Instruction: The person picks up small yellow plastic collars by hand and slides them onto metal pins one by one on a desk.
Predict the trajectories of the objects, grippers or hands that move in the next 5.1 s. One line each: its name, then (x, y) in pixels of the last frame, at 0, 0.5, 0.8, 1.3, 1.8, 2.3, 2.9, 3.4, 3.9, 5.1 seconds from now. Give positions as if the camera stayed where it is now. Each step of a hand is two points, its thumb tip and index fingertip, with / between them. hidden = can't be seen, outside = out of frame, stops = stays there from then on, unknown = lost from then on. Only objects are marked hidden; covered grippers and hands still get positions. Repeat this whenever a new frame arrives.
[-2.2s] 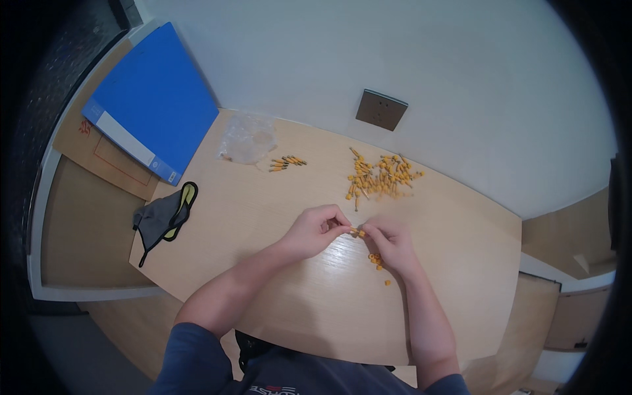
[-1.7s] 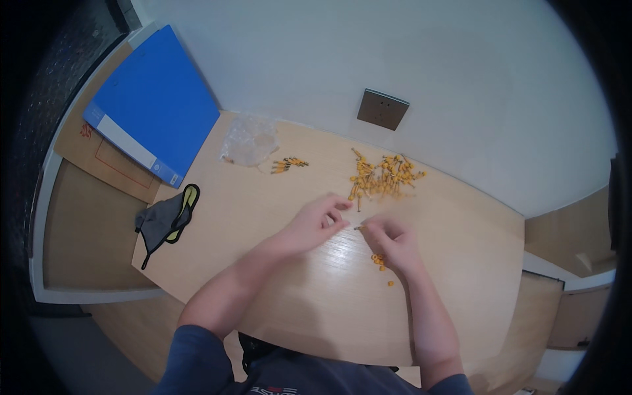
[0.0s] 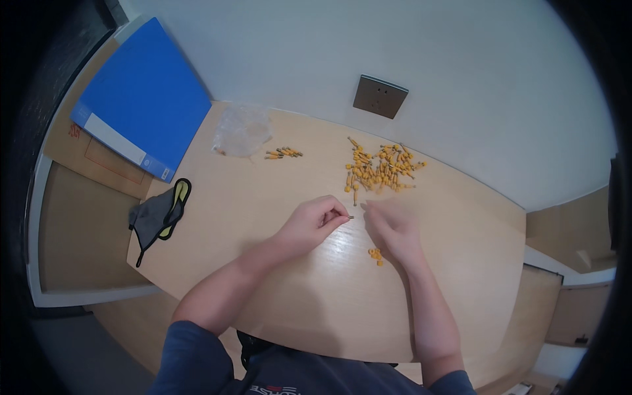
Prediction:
metal pin with yellow sleeve: (349, 218) (350, 221) (352, 223) (356, 228) (355, 221) (354, 227) (356, 225) (355, 225) (357, 227) hidden
yellow plastic collar: (364, 206) (361, 222) (359, 224) (362, 227) (362, 222) (359, 226) (362, 223) (360, 226) (361, 226) hidden
left hand: (344, 220)/(342, 218) (344, 224)/(344, 220) (346, 227)/(346, 224) (350, 235)/(351, 230) (347, 227)/(350, 222) (349, 231)/(351, 227) (349, 230)/(349, 227) (349, 228)/(349, 226) (350, 230)/(350, 227) (278, 160)/(273, 156)
right hand: (373, 214)/(367, 207) (360, 227)/(361, 222) (360, 229)/(360, 224) (361, 230)/(361, 226) (361, 229)/(362, 222) (360, 231)/(360, 226) (363, 228)/(367, 211) (365, 227)/(364, 230) (364, 229)/(366, 235) (373, 219)/(369, 216)

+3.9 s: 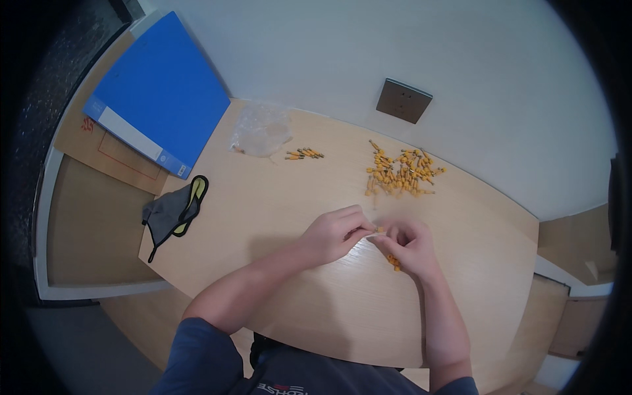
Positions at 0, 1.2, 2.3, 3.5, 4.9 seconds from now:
metal pin with yellow sleeve: (376, 231) hidden (352, 164) stops
yellow plastic collar: (380, 230) hidden (344, 162) stops
metal pin with yellow sleeve: hidden (295, 156) (362, 209) (374, 226) (373, 230)
left hand: (368, 234)/(369, 231) (298, 161)/(293, 156) (355, 208)/(353, 205) (367, 228)/(367, 226) (368, 231)/(368, 229)
right hand: (382, 233)/(384, 239) (392, 224)/(388, 220) (388, 246)/(385, 239) (385, 226)/(385, 223) (387, 228)/(387, 230)

